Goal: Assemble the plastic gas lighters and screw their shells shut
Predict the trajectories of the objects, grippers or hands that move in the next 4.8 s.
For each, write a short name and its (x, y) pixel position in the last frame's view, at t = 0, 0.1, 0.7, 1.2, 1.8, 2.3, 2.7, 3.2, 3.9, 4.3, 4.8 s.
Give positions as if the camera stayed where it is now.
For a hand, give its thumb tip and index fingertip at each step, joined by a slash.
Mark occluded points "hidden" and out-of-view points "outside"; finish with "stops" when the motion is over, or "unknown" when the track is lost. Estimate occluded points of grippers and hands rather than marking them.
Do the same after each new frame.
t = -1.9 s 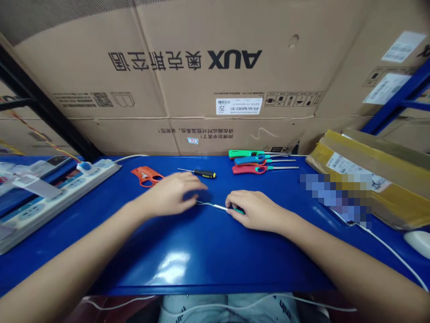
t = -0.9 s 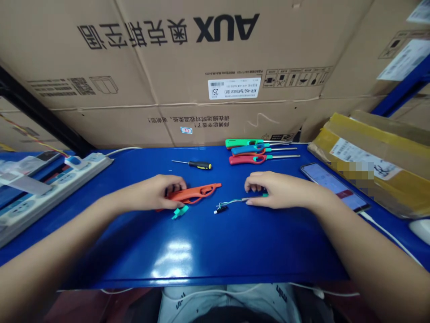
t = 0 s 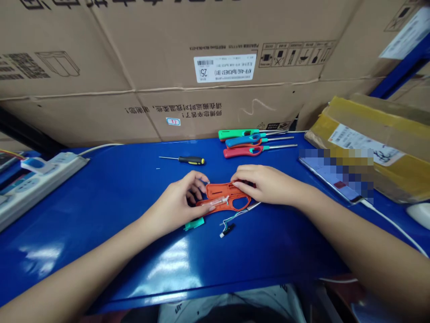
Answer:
orange lighter shell cover half: (222, 205) (223, 205) (220, 205) (220, 205) (220, 205) (220, 205) (222, 200) (229, 215) (226, 218) stops
green plastic trigger: (194, 224) (194, 224) (194, 224) (194, 224) (201, 209) (197, 186) (203, 185) (203, 185) (200, 186) (197, 186) (210, 188)
metal nozzle tube with wires and igniter: (253, 206) (253, 206) (252, 206) (250, 206) (255, 206) (256, 187) (258, 183) (259, 181) (253, 194) (247, 194) (247, 197)
clear gas tank: (214, 204) (215, 202) (211, 189) (198, 182) stops
left hand: (215, 207)/(208, 185) (213, 206)/(204, 193) (208, 191)/(207, 191) (203, 196)/(201, 195) (200, 215)/(196, 218) (197, 192)/(199, 180) (209, 211)/(211, 204) (214, 229)/(220, 230) (198, 186)/(196, 185) (199, 188)/(198, 185) (210, 188)/(213, 185)
right hand: (236, 184)/(231, 186) (234, 181)/(229, 178) (236, 226)/(244, 208) (249, 202)/(256, 202) (262, 205)/(258, 208) (265, 190)/(263, 191) (269, 186)/(266, 186) (269, 184)/(264, 184) (252, 191)/(252, 189) (234, 199)/(240, 195) (236, 198)/(239, 198)

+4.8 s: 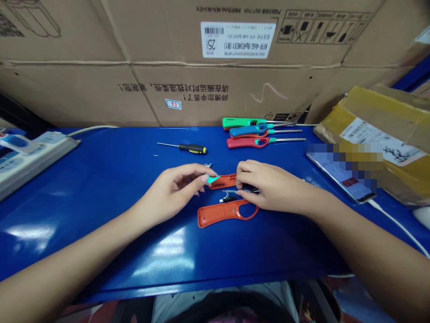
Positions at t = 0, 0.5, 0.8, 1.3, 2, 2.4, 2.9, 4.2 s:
orange lighter shell cover half: (228, 212) (228, 212) (228, 212) (228, 212) (234, 208) (234, 207) (225, 208) (230, 224)
green plastic trigger: (212, 179) (212, 187) (216, 193) (220, 192) (224, 210) (223, 210) (208, 179) (214, 185)
metal nozzle tube with wires and igniter: (252, 191) (252, 191) (242, 194) (256, 194) (263, 195) (264, 197) (263, 190) (262, 167)
left hand: (213, 179)/(216, 176) (217, 196)/(218, 185) (217, 201)/(219, 191) (218, 198)/(219, 183) (220, 214)/(229, 205) (219, 216)/(229, 207) (210, 185)/(207, 179) (214, 190)/(215, 183)
right hand: (240, 191)/(243, 192) (241, 187)/(242, 190) (238, 188)/(235, 192) (244, 173)/(241, 181) (276, 195)/(272, 200) (276, 198)/(274, 201) (277, 194)/(276, 195) (257, 231)/(239, 205)

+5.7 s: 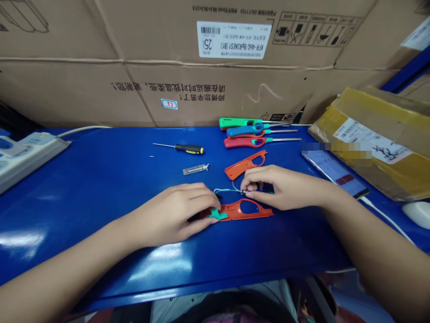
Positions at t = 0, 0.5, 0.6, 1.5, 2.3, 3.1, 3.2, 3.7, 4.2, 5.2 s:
orange lighter shell half with slot: (236, 211) (234, 210) (234, 210) (226, 202) stops
green plastic trigger: (218, 214) (216, 211) (215, 208) (208, 198) (209, 197) (235, 180) (240, 178) (240, 191) (237, 198) (238, 197)
metal nozzle tube with wires and igniter: (250, 191) (253, 190) (253, 190) (261, 192) (250, 201) (259, 200) (259, 200) (259, 200) (255, 204) (255, 201)
left hand: (214, 220)/(222, 214) (213, 216)/(218, 211) (212, 214)/(216, 209) (203, 204)/(207, 198) (206, 200)/(209, 193) (228, 203)/(227, 183) (226, 199)/(225, 191) (220, 197)/(225, 193) (224, 202)/(229, 199) (225, 201)/(231, 197)
right hand: (249, 197)/(246, 197) (257, 195)/(251, 196) (258, 194)/(251, 195) (261, 197)/(259, 195) (244, 200)/(246, 195) (234, 188)/(236, 188) (238, 184)/(242, 183) (241, 195)/(238, 194) (237, 203)/(233, 201) (235, 198)/(231, 198)

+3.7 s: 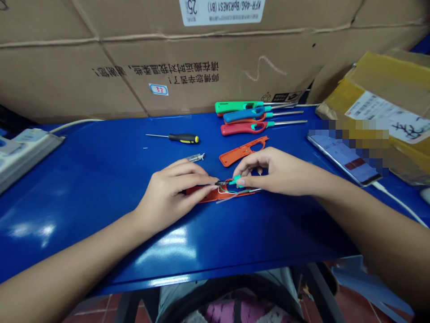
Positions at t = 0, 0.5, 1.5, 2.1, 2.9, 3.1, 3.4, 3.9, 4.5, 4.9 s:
green plastic trigger: (236, 180) (232, 189) stops
metal nozzle tube with wires and igniter: (255, 190) (251, 194) (251, 191) (251, 193) (253, 194) (255, 193) (247, 192) (243, 193) (242, 192) (246, 191)
left hand: (213, 188)/(219, 183) (217, 193)/(222, 190) (219, 192)/(225, 188) (217, 189)/(223, 185) (218, 189)/(222, 181) (223, 201)/(225, 183) (221, 209)/(223, 184) (216, 202)/(222, 190) stops
right hand: (236, 185)/(234, 184) (231, 193)/(227, 191) (229, 189)/(226, 188) (226, 189)/(226, 186) (224, 188)/(223, 187) (226, 185)/(226, 186) (225, 182)/(225, 187) (224, 183)/(225, 187) stops

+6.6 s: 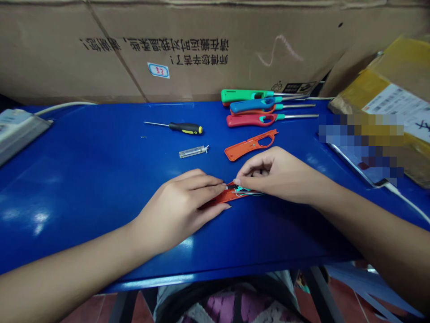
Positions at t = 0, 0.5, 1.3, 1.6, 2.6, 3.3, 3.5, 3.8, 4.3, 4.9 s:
orange lighter shell half with slot: (225, 195) (225, 194) (224, 194) (223, 193) (220, 185) (217, 178) (218, 177) (219, 178) (217, 179) (219, 184)
green plastic trigger: (241, 190) (237, 190) (239, 191) (236, 190) (236, 182) (229, 176) (231, 175) (231, 175) (228, 175) (231, 177)
metal nozzle tube with wires and igniter: (259, 193) (259, 187) (260, 186) (263, 189) (265, 187) (266, 179) (265, 176) (264, 180) (264, 179) (269, 175)
left hand: (226, 205)/(230, 191) (227, 207)/(230, 188) (229, 203)/(231, 182) (225, 201)/(229, 187) (227, 193)/(230, 189) (222, 184)/(225, 182) (223, 186)/(226, 181) (223, 187)/(227, 181) (221, 188)/(225, 180) (226, 178)/(225, 182)
right hand: (237, 183)/(239, 190) (235, 182)/(237, 190) (236, 182)/(237, 192) (234, 182)/(232, 188) (234, 181)/(234, 175) (237, 175)/(237, 174) (239, 176)/(232, 178) (235, 177)/(231, 183) (236, 174)/(232, 187) (238, 169)/(239, 183)

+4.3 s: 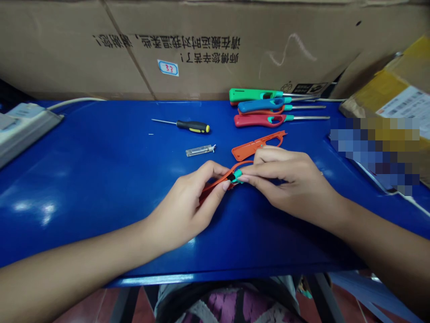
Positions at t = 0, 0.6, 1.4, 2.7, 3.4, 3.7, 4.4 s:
metal nozzle tube with wires and igniter: (274, 180) (279, 177) (259, 184) (281, 186) (270, 192) (269, 193) (254, 191)
left hand: (230, 187)/(234, 180) (235, 178)/(233, 182) (232, 178)/(235, 189) (229, 192)/(222, 188) (231, 192)/(223, 191) (235, 181)/(226, 193) (235, 178)/(228, 196)
right hand: (246, 174)/(241, 188) (248, 169)/(248, 183) (261, 179)/(256, 183) (252, 189)/(243, 181) (250, 185)/(250, 182) (247, 179)/(240, 164) (257, 185)/(243, 190)

